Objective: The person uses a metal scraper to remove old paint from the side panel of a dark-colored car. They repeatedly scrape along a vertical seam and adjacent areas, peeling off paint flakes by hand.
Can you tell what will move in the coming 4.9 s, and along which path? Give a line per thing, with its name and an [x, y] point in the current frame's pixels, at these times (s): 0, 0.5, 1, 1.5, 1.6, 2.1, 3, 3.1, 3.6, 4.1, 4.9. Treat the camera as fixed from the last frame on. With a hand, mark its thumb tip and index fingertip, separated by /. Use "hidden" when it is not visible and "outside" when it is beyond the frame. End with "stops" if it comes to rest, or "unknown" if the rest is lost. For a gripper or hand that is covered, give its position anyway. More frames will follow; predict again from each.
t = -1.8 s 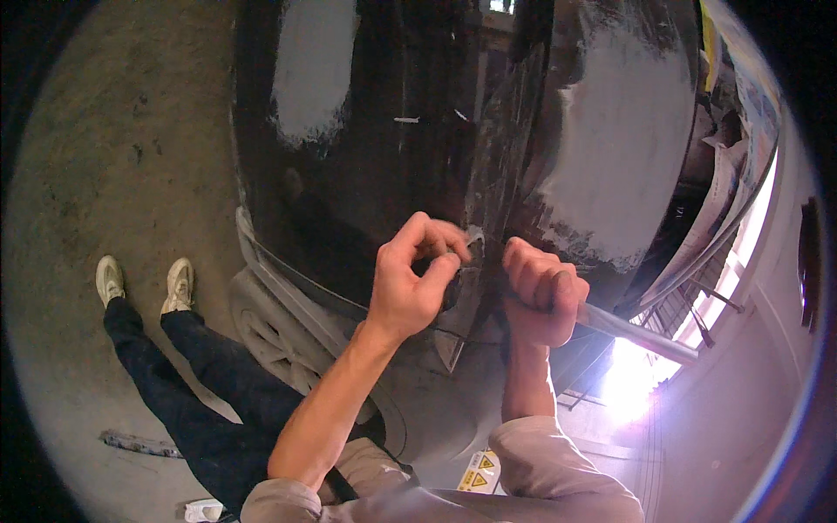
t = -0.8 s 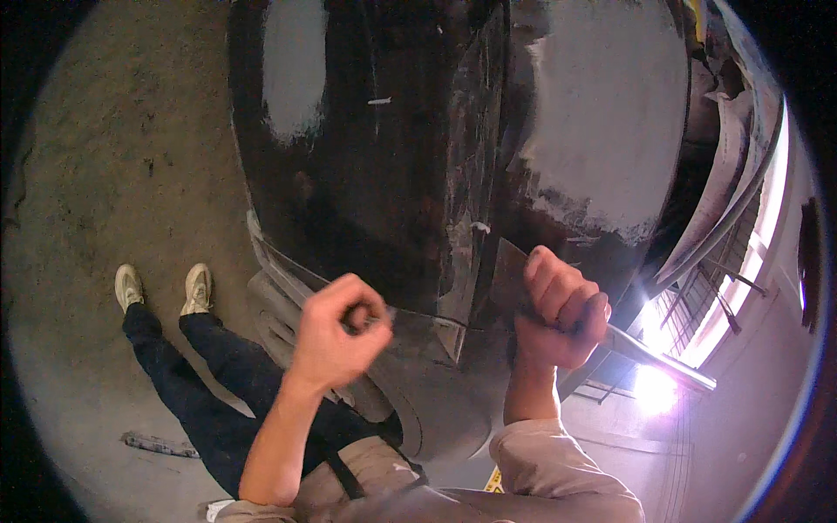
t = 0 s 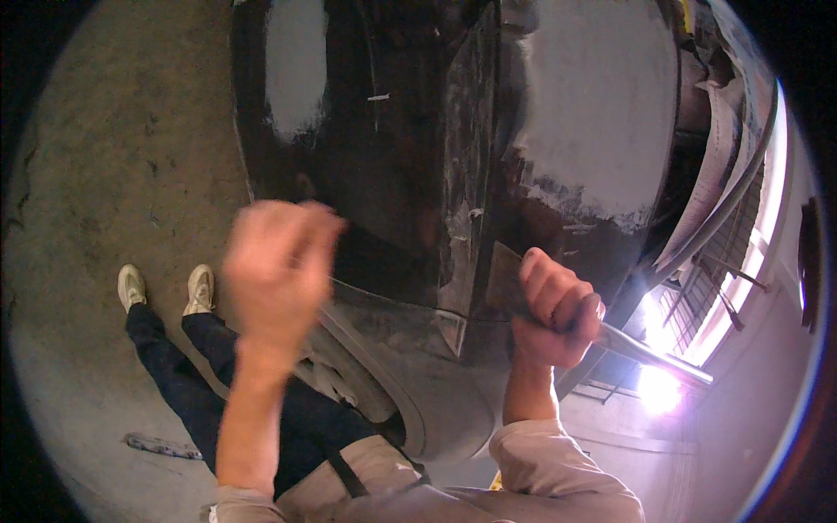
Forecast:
metal scraper: [585, 324] [564, 340] [505, 370] [370, 398] [396, 395] [360, 420] [437, 391] [451, 388] [508, 373] [506, 373] [525, 352]
gray paint strip: [217, 251] [138, 214] [138, 214] [138, 214] [138, 214] [138, 214] [138, 214] [138, 214] [138, 214] [138, 214] hidden
left hand: [323, 223]/[316, 211] [456, 297]/[455, 302] [433, 347]/[436, 351] [322, 330]/[317, 329] [349, 331]/[348, 332] [348, 356]/[340, 361] [393, 324]/[393, 321] [406, 327]/[407, 323] [461, 205]/[464, 169] [439, 240]/[436, 235] [452, 351]/[443, 325]
right hand: [594, 305]/[561, 327] [576, 325]/[541, 342] [504, 380]/[495, 370] [386, 393]/[361, 376] [400, 411]/[369, 397] [361, 399]/[332, 410] [458, 382]/[433, 354] [456, 378]/[458, 338] [499, 347]/[495, 323] [496, 349]/[489, 325] [505, 318]/[513, 296]

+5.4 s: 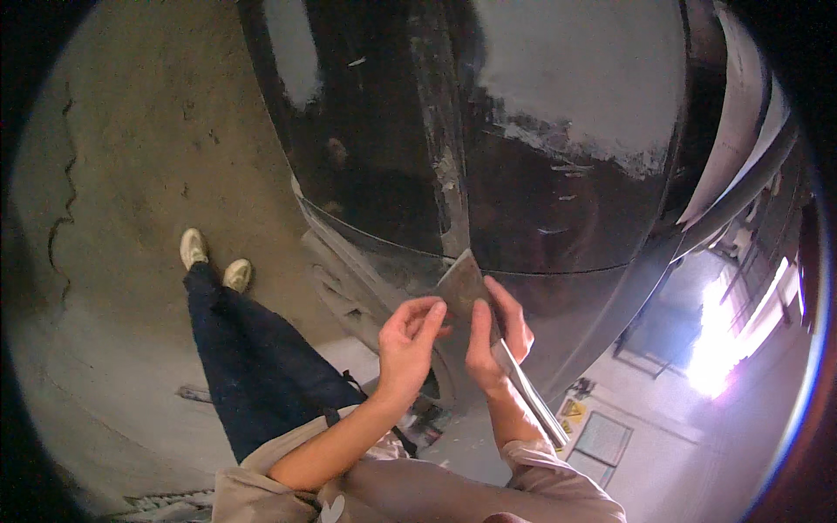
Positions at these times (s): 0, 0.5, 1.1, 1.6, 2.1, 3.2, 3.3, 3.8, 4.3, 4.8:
metal scraper: [497, 345] [385, 364] [394, 242] [332, 206] [330, 115] [408, 176] [409, 177] [396, 165] [392, 170] [422, 184]
left hand: [440, 305]/[440, 300] [369, 289]/[356, 293] [387, 222]/[362, 194] [395, 140]/[351, 127] [390, 93]/[372, 87] [445, 159]/[430, 147] [445, 161]/[431, 150] [431, 134]/[419, 129] [504, 168]/[485, 197] [542, 204]/[512, 217]
right hand: [480, 304]/[492, 281] [419, 356]/[415, 328] [415, 248]/[376, 220] [402, 205]/[373, 177] [375, 126]/[338, 109] [452, 175]/[416, 168] [451, 175]/[416, 169] [451, 151]/[416, 161] [475, 159]/[438, 158] [479, 185]/[439, 174]

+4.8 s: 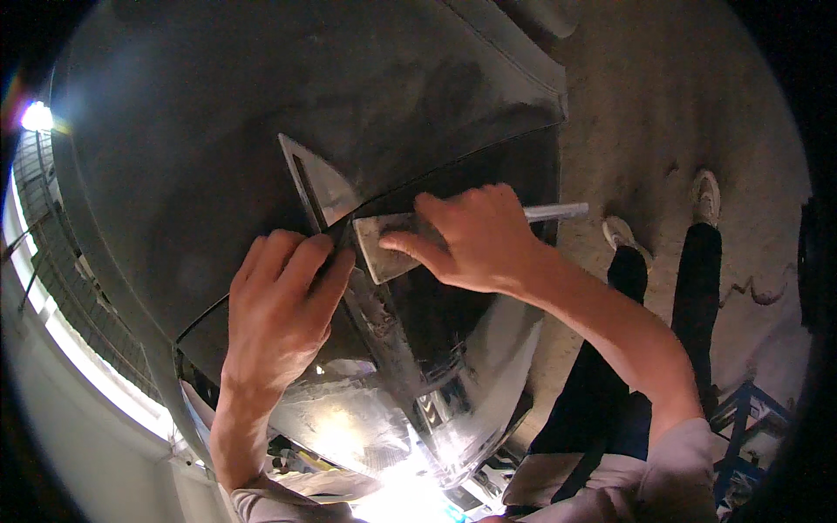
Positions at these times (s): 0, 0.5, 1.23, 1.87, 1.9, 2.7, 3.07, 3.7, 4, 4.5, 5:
metal scraper: [464, 231] [461, 233] [472, 237] [474, 242] [474, 244] [464, 251] [455, 272] [455, 225] [458, 229] [458, 233] [530, 249]
left hand: [320, 282]/[348, 249] [330, 301]/[340, 270] [337, 323]/[349, 289] [339, 332]/[349, 300] [338, 333]/[348, 302] [320, 295]/[339, 279] [320, 280]/[334, 269] [330, 309]/[345, 285] [328, 311]/[345, 288] [331, 325]/[347, 303] [409, 314]/[412, 296]
right hand: [395, 247]/[440, 226] [388, 250]/[435, 235] [405, 261]/[456, 243] [403, 286]/[448, 250] [405, 289]/[449, 253] [395, 281]/[448, 258] [391, 312]/[434, 283] [382, 253]/[430, 229] [383, 263]/[430, 235] [384, 270]/[432, 242] [486, 255]/[516, 248]

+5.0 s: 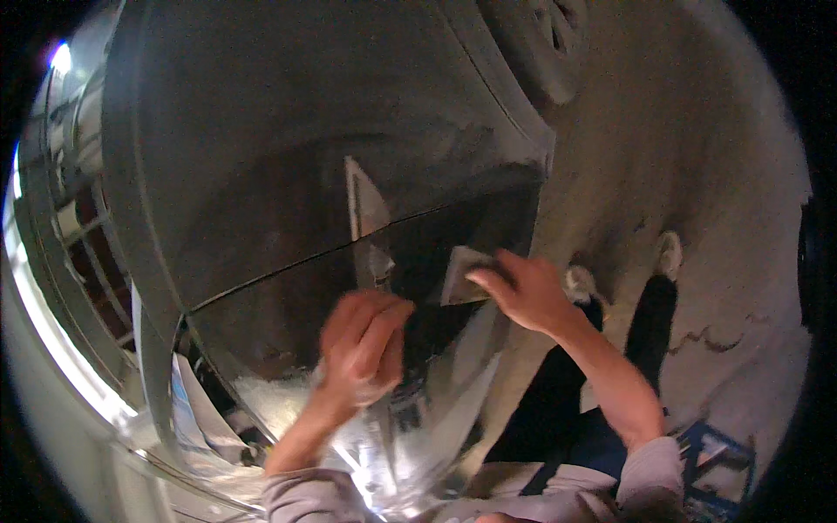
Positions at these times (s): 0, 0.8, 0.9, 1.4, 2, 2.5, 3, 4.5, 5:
metal scraper: [510, 281] [726, 336] [719, 313] hidden [214, 388] [304, 390] [308, 390] [317, 393] [307, 380]
gray paint strip: hidden hidden hidden hidden [379, 296] [373, 288] [362, 292] [364, 285] [361, 301]
left hand: [401, 324]/[408, 308] [394, 270]/[408, 263] [389, 269]/[405, 263] [400, 269]/[405, 256] [373, 300]/[383, 296] [367, 288]/[371, 288] [357, 291]/[360, 294] [361, 281]/[366, 284] [358, 301]/[367, 297]
right hand: [472, 281]/[497, 279] [710, 307]/[701, 272] [710, 273]/[678, 243] outside/[566, 6] [189, 401]/[228, 376] [289, 426]/[306, 364] [307, 416]/[309, 361] [325, 409]/[316, 369] [312, 394]/[310, 356]

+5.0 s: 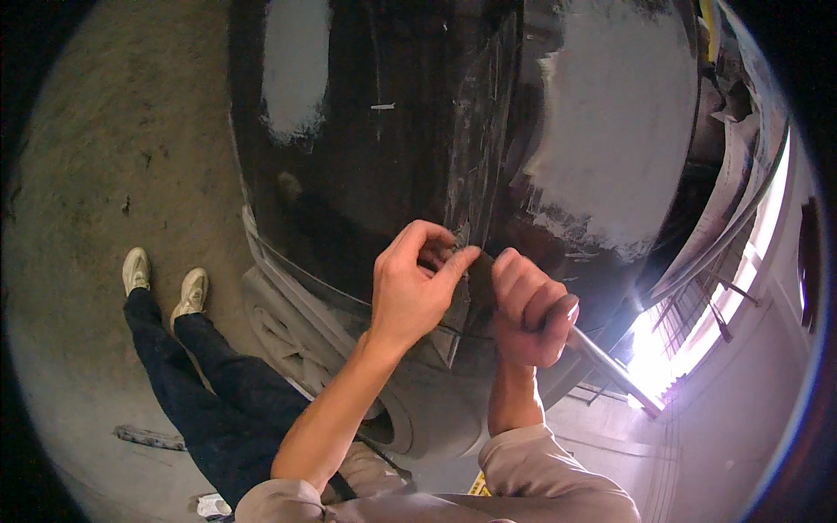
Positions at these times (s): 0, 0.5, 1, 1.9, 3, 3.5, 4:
metal scraper: [560, 324] [576, 291] [570, 313] [557, 302] [537, 366] [521, 384] [508, 394]
gray paint strip: [460, 243] [467, 247] [462, 254] [450, 258] [305, 241] [203, 224] [185, 230]
left hand: [464, 254]/[451, 246] [458, 251]/[448, 247] [447, 262]/[443, 257] [432, 270]/[430, 267] [294, 264]/[293, 250] [196, 258]/[200, 240] [444, 364]/[444, 342]
right hand: [577, 297]/[537, 325] [614, 263]/[550, 292] [597, 282]/[548, 319] [583, 282]/[540, 316] [563, 346]/[518, 364] [543, 368]/[505, 380] [488, 363]/[492, 383]

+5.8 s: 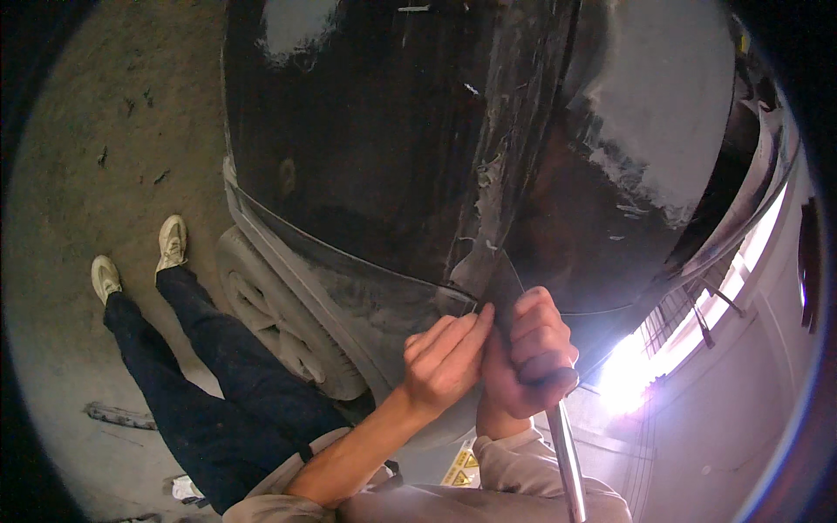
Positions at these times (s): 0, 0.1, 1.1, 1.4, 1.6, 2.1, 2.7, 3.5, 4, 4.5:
metal scraper: [541, 379] [541, 378] [550, 385] [551, 383] [542, 383] [565, 348] [544, 395] [553, 387] [580, 341] [577, 352]
left hand: [474, 333]/[483, 306] [474, 332]/[484, 304] [474, 341]/[489, 319] [477, 339]/[492, 314] [472, 338]/[486, 313] [477, 308]/[493, 279] [471, 354]/[491, 329] [478, 347]/[494, 322] [493, 315]/[511, 281] [501, 309]/[519, 284]
right hand: [567, 372]/[523, 374] [567, 372]/[522, 373] [530, 369]/[537, 382] [513, 356]/[535, 376] [542, 366]/[522, 378] [568, 325]/[533, 343] [567, 385]/[531, 391] [570, 385]/[533, 384] [593, 305]/[564, 331] [620, 348]/[560, 353]

